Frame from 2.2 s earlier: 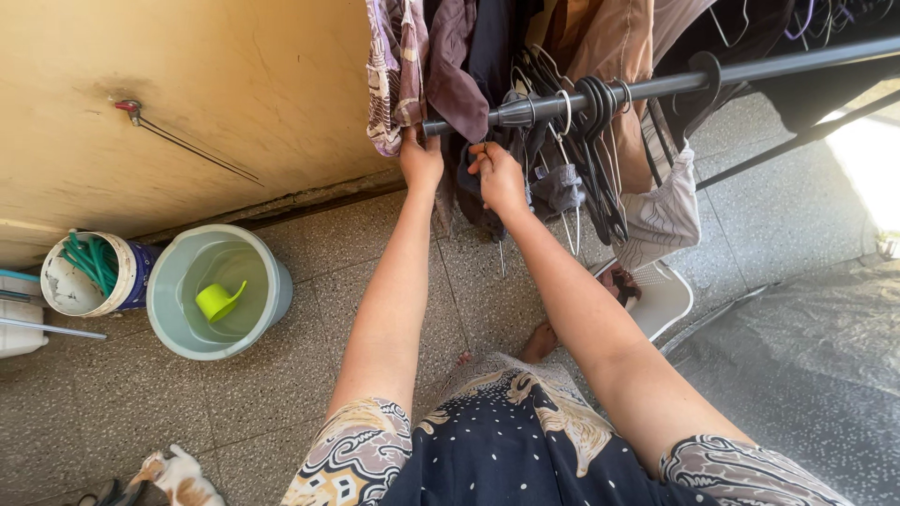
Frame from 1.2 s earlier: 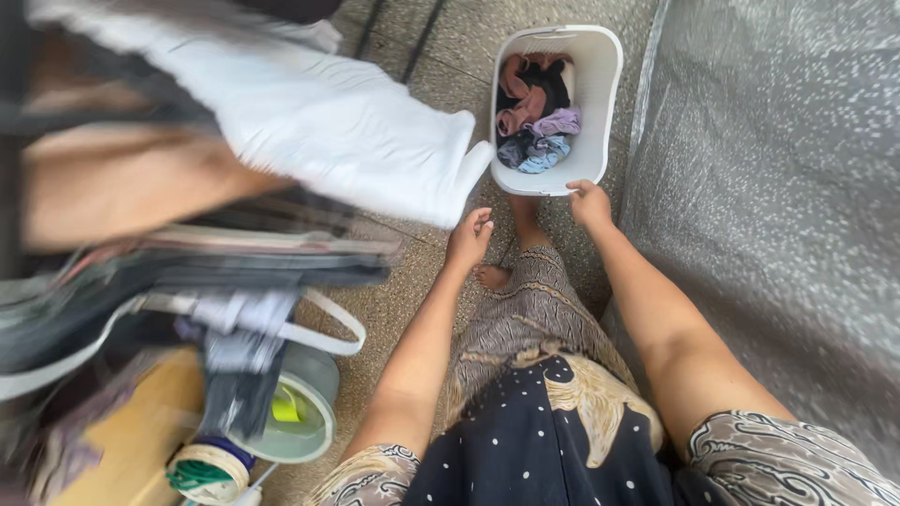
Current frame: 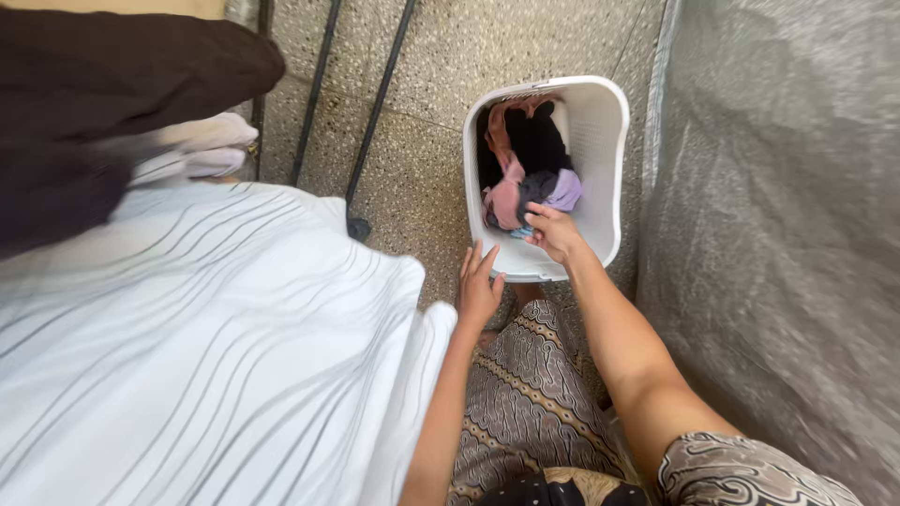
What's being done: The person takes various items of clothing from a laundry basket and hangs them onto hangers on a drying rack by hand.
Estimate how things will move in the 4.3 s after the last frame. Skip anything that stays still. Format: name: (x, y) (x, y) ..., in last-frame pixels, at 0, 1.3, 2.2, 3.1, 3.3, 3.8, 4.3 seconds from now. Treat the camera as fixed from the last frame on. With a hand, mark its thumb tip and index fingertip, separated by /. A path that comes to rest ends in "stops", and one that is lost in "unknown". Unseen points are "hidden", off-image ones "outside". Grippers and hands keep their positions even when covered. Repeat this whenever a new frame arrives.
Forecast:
dark grey underwear: (536, 193) (494, 174) outside outside outside outside outside
left hand: (502, 275)/(497, 245) (489, 287)/(483, 264) outside/(340, 501) outside outside outside outside
right hand: (524, 218)/(522, 211) (515, 195)/(509, 194) outside outside outside outside outside

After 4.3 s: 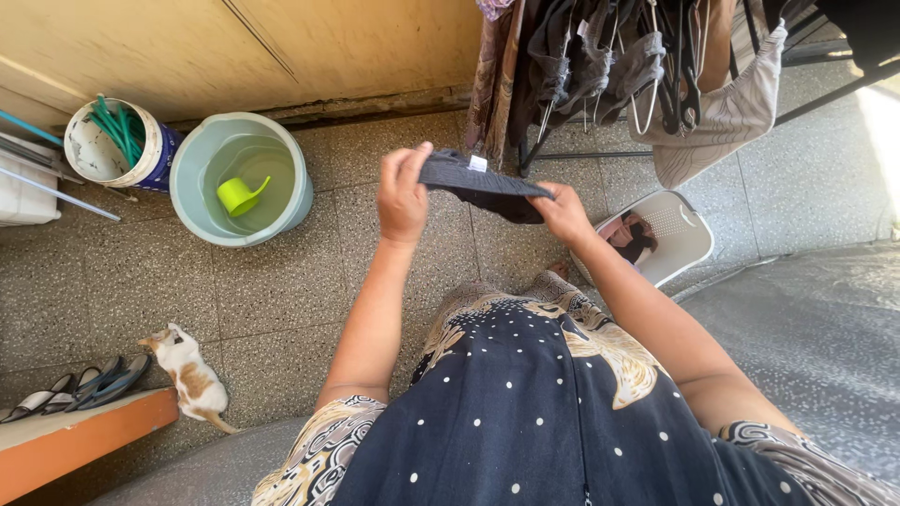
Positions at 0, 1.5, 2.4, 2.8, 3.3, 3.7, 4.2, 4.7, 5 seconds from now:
dark grey underwear: (485, 184) (493, 244) (483, 228) (486, 214) (478, 210) (466, 217) (476, 211) (515, 219) (508, 203)
white wire hanger: hidden (662, 86) (668, 146) (681, 125) (657, 114) (611, 119) (502, 202) (519, 197) (506, 179)
left hand: (414, 173)/(428, 145) (486, 237)/(488, 181) (474, 207)/(451, 153) (466, 189)/(458, 130) (474, 180)/(468, 105) (468, 179)/(454, 93) (388, 143)/(353, 95) (475, 174)/(465, 159) (446, 172)/(441, 169)
right hand: (526, 197)/(528, 206) (668, 108)/(668, 102) (702, 159)/(704, 140) (703, 195)/(710, 186) (666, 134)/(642, 149) (632, 142)/(614, 166) (553, 187)/(566, 200) (538, 186)/(551, 188) (553, 179)/(542, 164)

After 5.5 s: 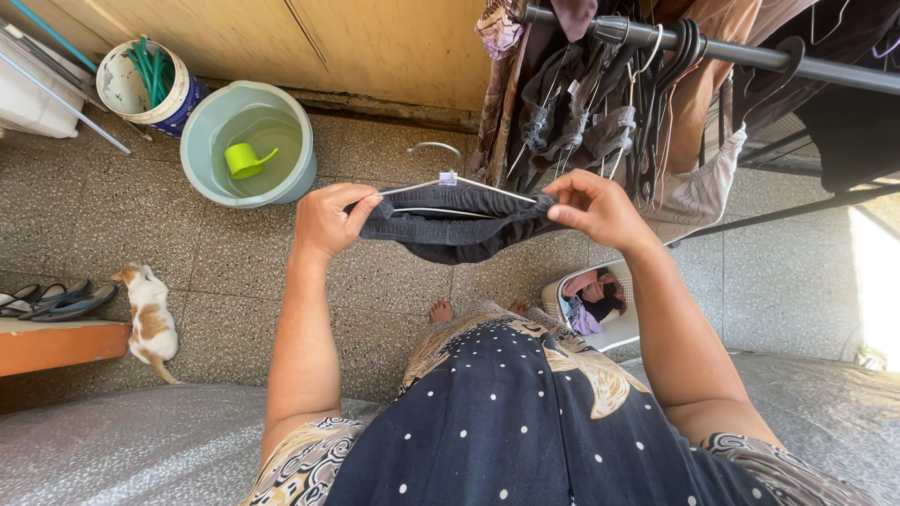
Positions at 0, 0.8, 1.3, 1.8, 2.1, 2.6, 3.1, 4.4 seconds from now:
dark grey underwear: (454, 225) (468, 209) (463, 167) (485, 133) (488, 133) (439, 192) stops
light blue underwear: (573, 299) (573, 299) (573, 299) (573, 299) (573, 299) (573, 299) (573, 299) (594, 341)
white wire hanger: (450, 194) (464, 183) (479, 138) (498, 120) (501, 122) (456, 174) stops
left hand: (379, 196)/(374, 192) (408, 184)/(406, 178) (474, 148)/(459, 87) (469, 197)/(458, 153) (479, 198)/(474, 161) (572, 260)/(585, 245) (580, 352)/(588, 346) (568, 349)/(576, 340)
right hand: (555, 207)/(555, 200) (563, 204)/(547, 180) (508, 214)/(496, 212) (517, 168)/(507, 174) (501, 172)/(500, 165) (545, 278)/(548, 266) (596, 375)/(595, 371) (576, 343)/(578, 339)

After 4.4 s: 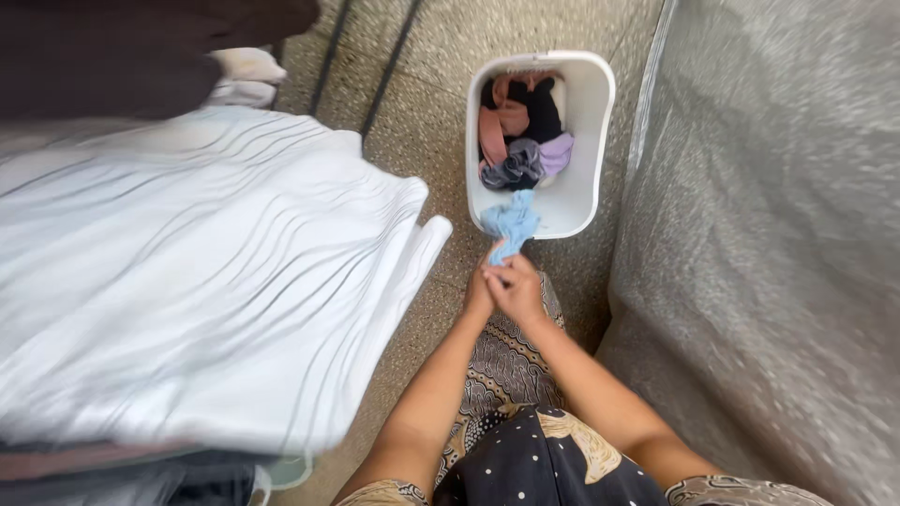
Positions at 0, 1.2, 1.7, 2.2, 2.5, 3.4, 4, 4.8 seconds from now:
light blue underwear: (510, 225) outside outside outside outside outside outside outside
pink wire hanger: hidden hidden hidden hidden hidden hidden (87, 488) outside
left hand: (503, 263)/(500, 238) outside outside outside outside outside outside outside
right hand: (490, 275)/(487, 267) outside outside outside outside outside (57, 491)/(66, 469) outside

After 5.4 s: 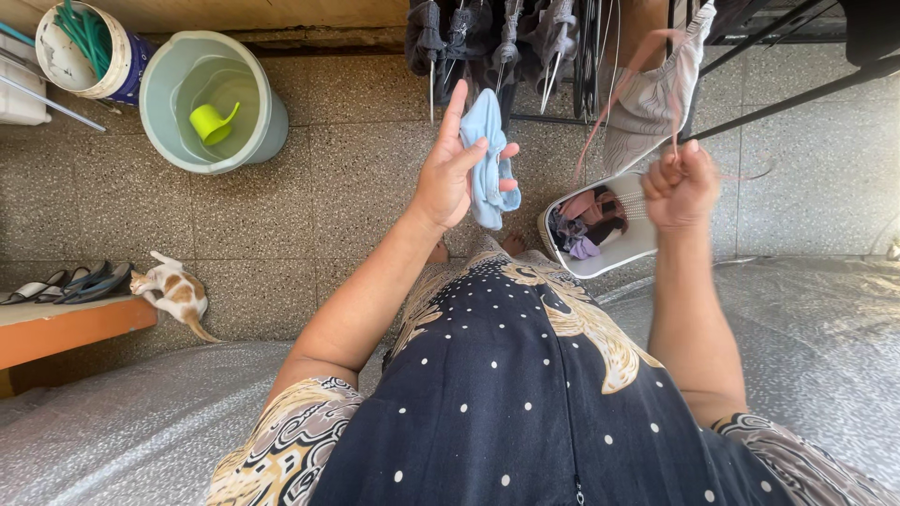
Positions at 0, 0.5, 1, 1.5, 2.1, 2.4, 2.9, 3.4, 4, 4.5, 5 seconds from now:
light blue underwear: (487, 159) (464, 162) (586, 253) (705, 248) (660, 140) (641, 61) (744, 26) stops
lilac underwear: (581, 247) (581, 247) (581, 247) (581, 247) (581, 247) (581, 247) (581, 247) (581, 247) (581, 247) (596, 294) (625, 283)
pink wire hanger: (640, 98) (527, 195) (599, 245) (710, 231) (684, 148) (673, 53) (741, 6) stops
left hand: (486, 144)/(462, 82) (418, 120)/(386, 53) (562, 201)/(580, 174) (610, 130)/(627, 121) (603, 129)/(609, 128) (593, 135)/(606, 128) (544, 112)/(570, 91) (610, 231)/(632, 224) (583, 290)/(592, 285) (560, 277)/(572, 268) (586, 289)/(586, 286)
right hand: (695, 142)/(680, 164) (541, 174)/(545, 195) (591, 222)/(591, 210) (724, 234)/(707, 236) (679, 112)/(665, 116) (665, 9)/(658, 15) (578, 6)/outside (652, 233)/(656, 227) (610, 315)/(611, 312) (586, 293)/(585, 294) (601, 290)/(603, 286)

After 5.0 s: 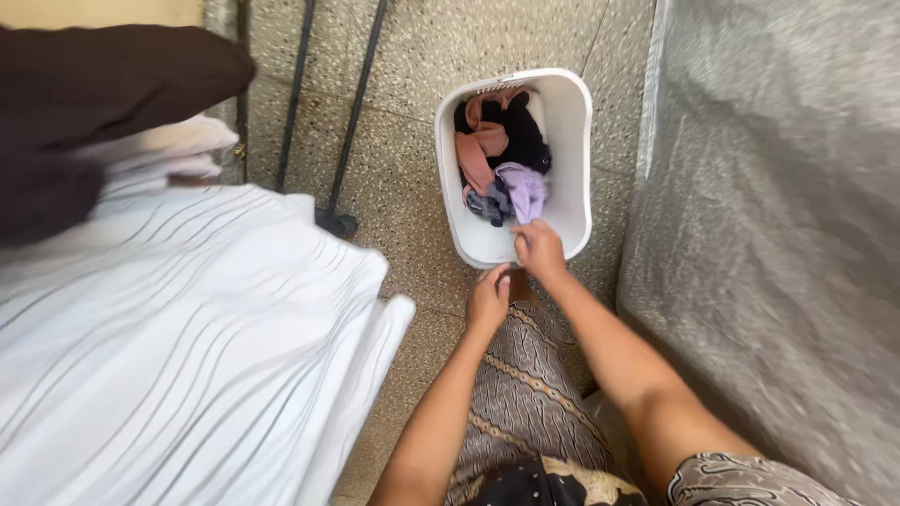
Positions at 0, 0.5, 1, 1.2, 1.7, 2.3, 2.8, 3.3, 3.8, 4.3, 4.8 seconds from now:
lilac underwear: (523, 191) (455, 360) outside outside outside outside outside outside outside outside outside
left hand: (506, 275)/(504, 261) (477, 396)/(478, 375) outside outside outside outside outside outside outside outside outside
right hand: (520, 238)/(515, 232) (497, 431)/(470, 395) (359, 499)/(354, 483) outside (205, 503)/(216, 489) outside outside outside outside unknown

